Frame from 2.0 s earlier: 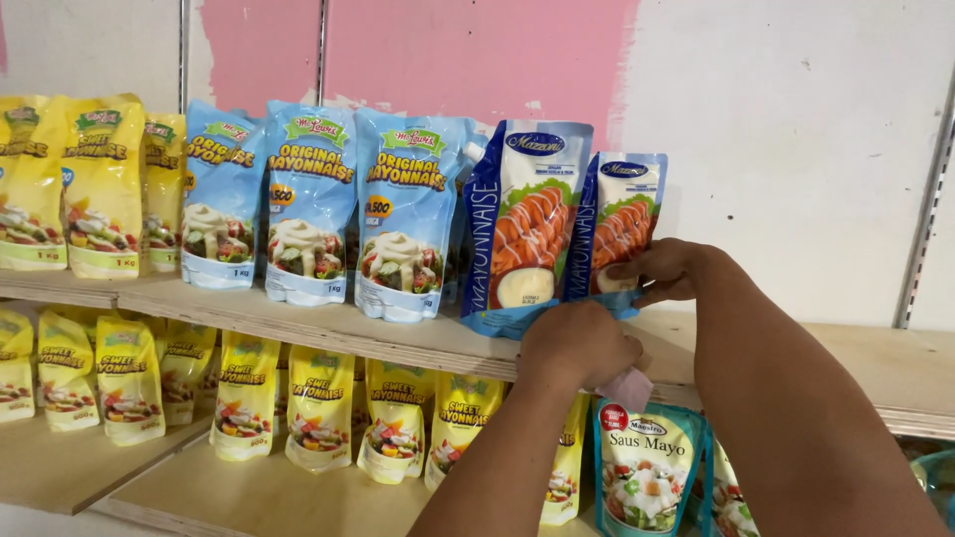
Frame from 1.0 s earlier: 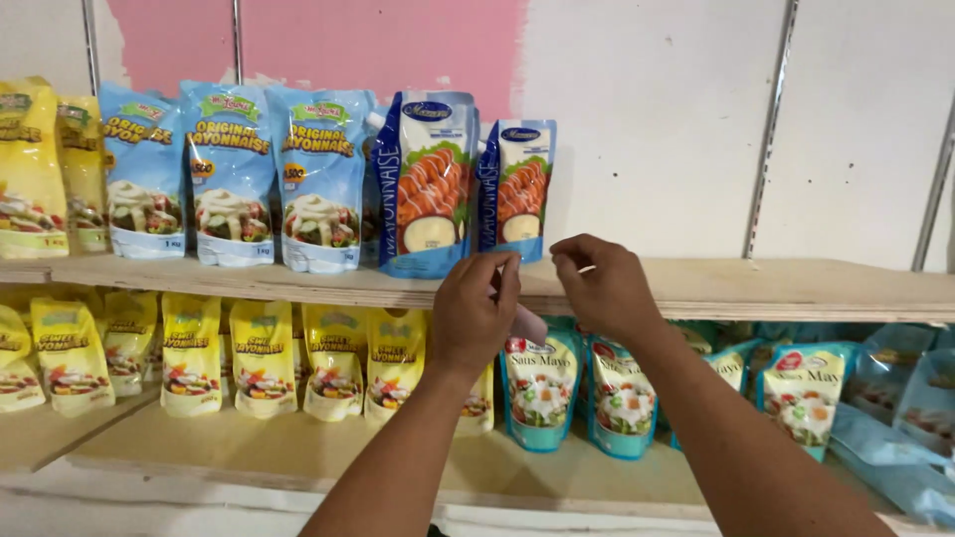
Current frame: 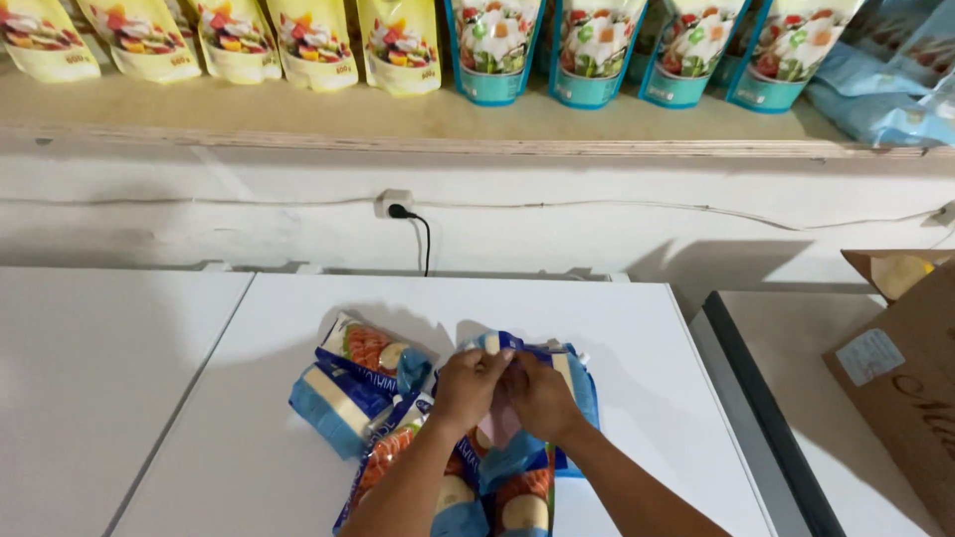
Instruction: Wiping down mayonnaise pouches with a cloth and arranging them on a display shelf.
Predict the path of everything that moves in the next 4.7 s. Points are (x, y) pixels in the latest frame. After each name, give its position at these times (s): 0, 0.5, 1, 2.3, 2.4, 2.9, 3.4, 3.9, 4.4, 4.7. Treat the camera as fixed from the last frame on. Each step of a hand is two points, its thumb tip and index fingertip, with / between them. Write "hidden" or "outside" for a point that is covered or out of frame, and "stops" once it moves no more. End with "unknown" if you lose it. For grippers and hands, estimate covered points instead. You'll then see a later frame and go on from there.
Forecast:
pink cloth: (501, 413) (489, 431) (544, 463) (518, 380) (539, 378) (551, 389) (518, 401) (515, 407) (545, 404) (524, 409)
blue Mazzoni mayonnaise pouch: (489, 425) (476, 397) (509, 448) (543, 475) (541, 467) (545, 465) (548, 477) (549, 483) stops
left hand: (508, 353)/(499, 377) (457, 406)/(456, 399) (478, 386)/(468, 377) (501, 406)/(511, 401) (507, 403)/(509, 399) (509, 404)/(511, 397) (505, 409)/(512, 402) (504, 410)/(509, 408) (516, 410)/(520, 403) (514, 412)/(521, 407)
right hand: (511, 371)/(511, 362) (497, 444)/(512, 415) (542, 474)/(541, 455) (513, 382)/(518, 400) (535, 376)/(529, 397) (550, 383)/(554, 382) (515, 405)/(514, 396) (513, 410)/(509, 403) (552, 399)/(544, 401) (523, 411)/(521, 400)

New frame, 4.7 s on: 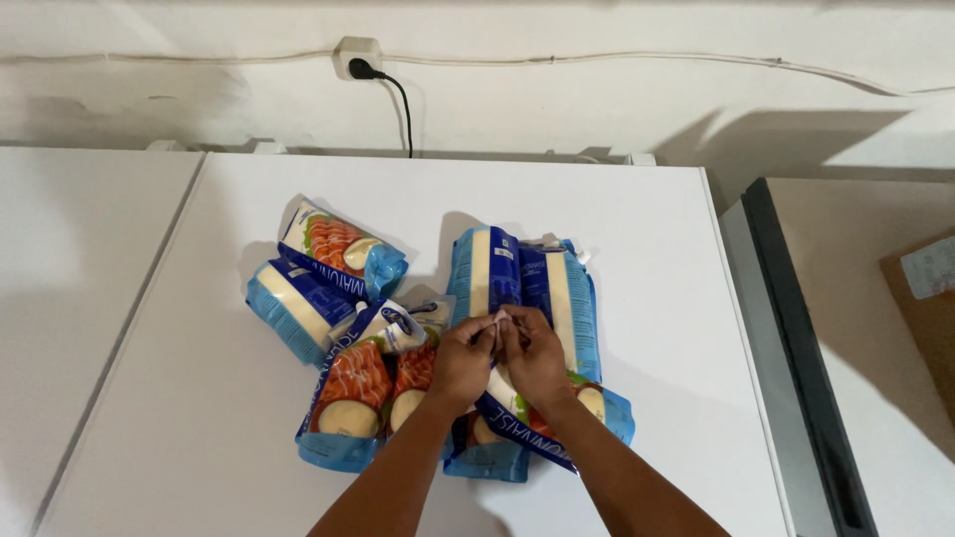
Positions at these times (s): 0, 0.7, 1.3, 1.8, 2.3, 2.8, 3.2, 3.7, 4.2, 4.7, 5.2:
pink cloth: (506, 321) (529, 319) (524, 303) (550, 291) (497, 344) (578, 332) (562, 303) (544, 267) hidden hidden hidden
blue Mazzoni mayonnaise pouch: (531, 406) (537, 397) (525, 390) (523, 375) (505, 370) (530, 357) (524, 330) (492, 344) (462, 325) (454, 338) (471, 308)
left hand: (494, 324)/(503, 318) (497, 329)/(494, 315) (505, 309)/(487, 282) (474, 308)/(466, 285) (425, 288)/(435, 327) (526, 285)/(517, 317) (439, 191)/(466, 232) (450, 265)/(490, 280) (391, 262)/(435, 268) (374, 276)/(414, 284) (435, 243)/(476, 263)
right hand: (503, 324)/(502, 311) (546, 295)/(522, 283) (526, 301)/(520, 291) (562, 280)/(550, 269) (472, 413)/(499, 304) (556, 334)/(572, 303) (570, 297)/(541, 284) (547, 274)/(551, 240) (510, 393)/(492, 380) (508, 375)/(501, 343) (451, 373)/(503, 281)

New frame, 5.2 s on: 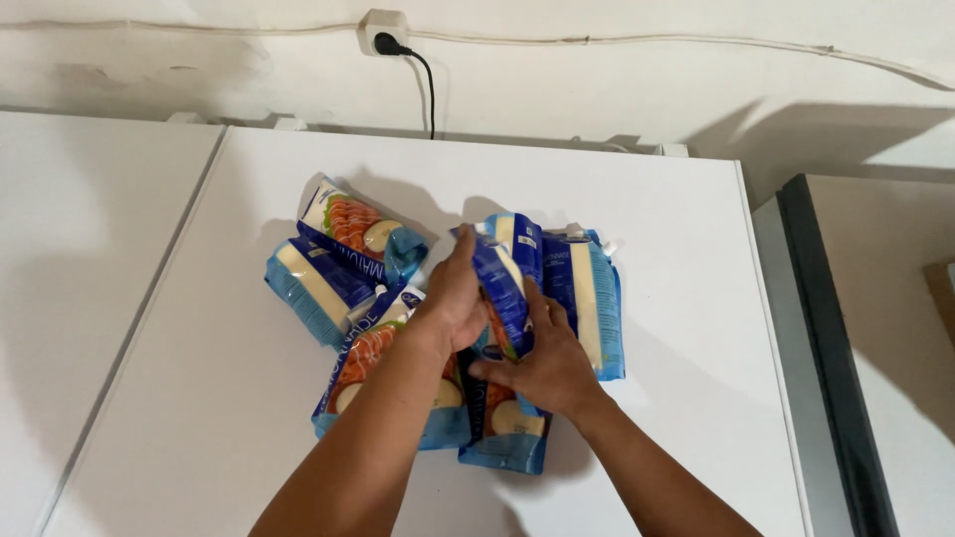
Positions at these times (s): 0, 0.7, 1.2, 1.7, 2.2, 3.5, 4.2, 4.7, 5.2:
blue Mazzoni mayonnaise pouch: (500, 298) (531, 324) (531, 321) (533, 319) (532, 321) (530, 327) (529, 331) (525, 330) (560, 294)
left hand: (466, 230)/(506, 252) (486, 305)/(496, 296) (486, 303)/(490, 292) (489, 303)/(491, 288) (490, 301)/(492, 288) (493, 307)/(496, 293) (486, 309)/(493, 302) (493, 285)/(500, 286) (522, 251)/(533, 247)
right hand: (477, 363)/(534, 272) (571, 294)/(526, 292) (570, 292)/(523, 294) (570, 289)/(521, 290) (569, 289)/(521, 291) (557, 295)/(526, 292) (560, 308)/(526, 304) (570, 305)/(554, 310) (612, 271)/(599, 277)

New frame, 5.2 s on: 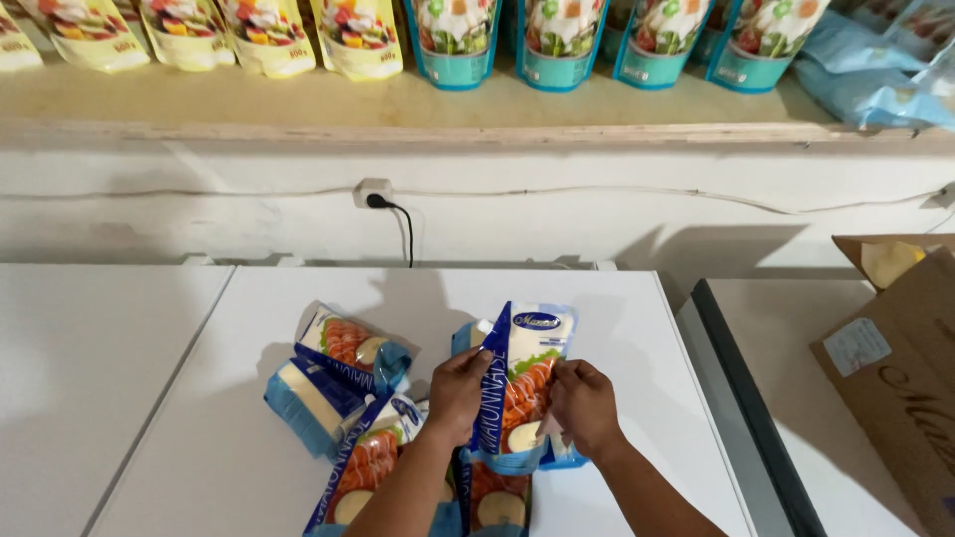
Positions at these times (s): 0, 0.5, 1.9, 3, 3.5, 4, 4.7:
pink cloth: (551, 422) (581, 270) outside hidden hidden hidden (515, 267)
blue Mazzoni mayonnaise pouch: (521, 388) (533, 202) outside outside outside outside hidden
left hand: (486, 354)/(496, 350) (462, 159)/(476, 160) outside outside outside outside (502, 250)/(497, 246)
right hand: (559, 365)/(550, 371) (596, 169)/(584, 196) outside outside outside outside (523, 229)/(518, 218)

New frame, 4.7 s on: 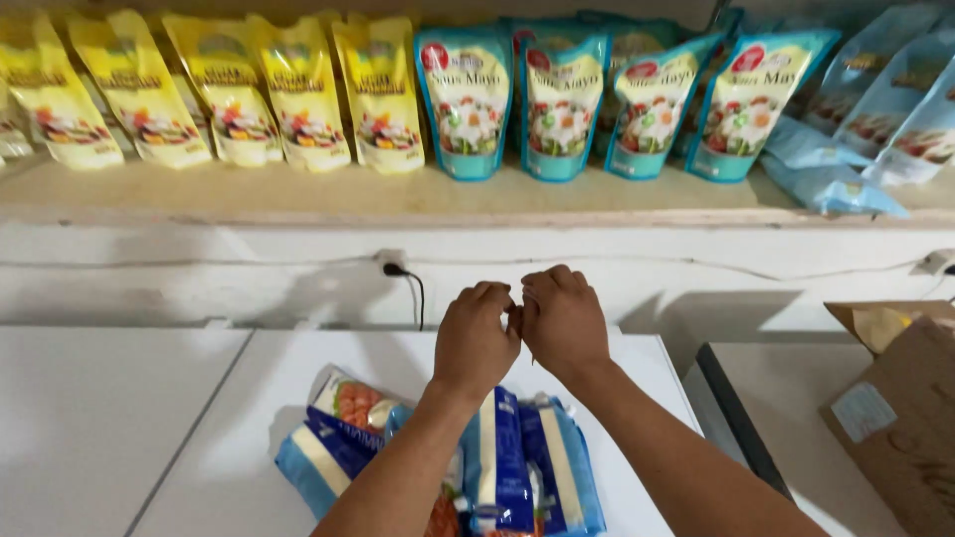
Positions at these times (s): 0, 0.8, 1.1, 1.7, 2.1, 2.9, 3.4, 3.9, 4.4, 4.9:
pink cloth: (525, 331) hidden hidden (588, 419) (569, 493) (580, 421) (593, 460) hidden hidden hidden
blue Mazzoni mayonnaise pouch: (561, 465) (562, 448) (591, 493) (590, 493) (596, 490) (589, 455) (535, 482) (526, 493) (521, 494) (531, 530)
left hand: (514, 316)/(509, 313) (540, 531)/(535, 499) (585, 531)/(539, 476) outside/(545, 481) outside/(555, 478) (543, 428)/(545, 441) (544, 423)/(553, 440) (482, 499)/(503, 511) (471, 526)/outside (475, 519)/(506, 533)
right hand: (532, 298)/(527, 288) (548, 521)/(551, 475) (588, 524)/(593, 512) (608, 439)/(603, 441) (581, 494)/(571, 476) (573, 427)/(582, 422) (595, 475)/(605, 452) (520, 511)/(507, 496) (587, 489)/(591, 489) (509, 458)/(480, 423)

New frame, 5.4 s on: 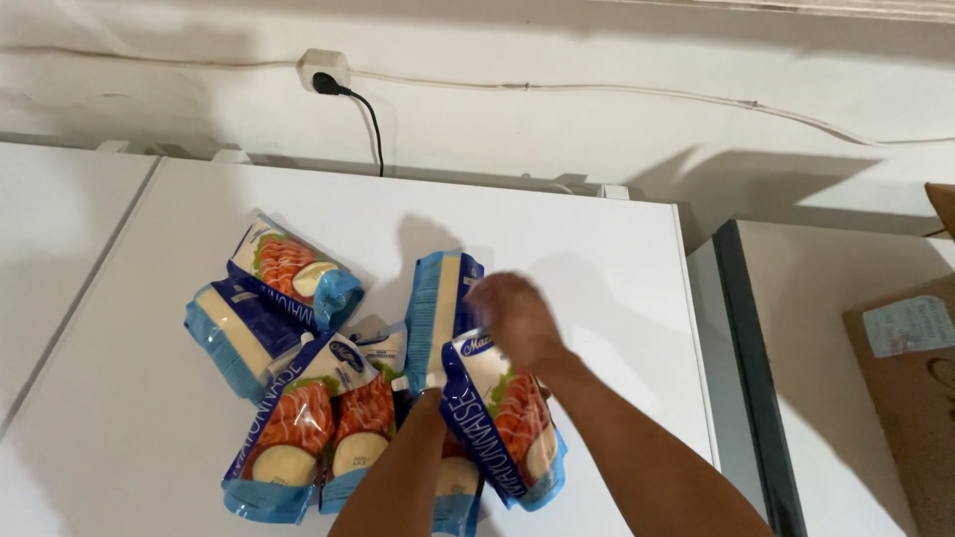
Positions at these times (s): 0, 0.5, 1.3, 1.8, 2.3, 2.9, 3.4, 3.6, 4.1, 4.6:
pink cloth: (477, 298) (475, 325) (604, 345) (585, 304) (607, 99) hidden hidden hidden hidden hidden
blue Mazzoni mayonnaise pouch: (503, 418) (513, 429) (535, 403) (505, 297) (447, 89) hidden hidden hidden hidden hidden
left hand: (404, 419)/(449, 423) (450, 374)/(494, 388) (499, 348)/(545, 374) (503, 321)/(502, 288) (426, 77)/(422, 19) unknown
right hand: (482, 294)/(481, 305) (469, 323)/(467, 320) (577, 333)/(571, 337) (547, 313)/(563, 313) (512, 115)/(549, 106) unknown

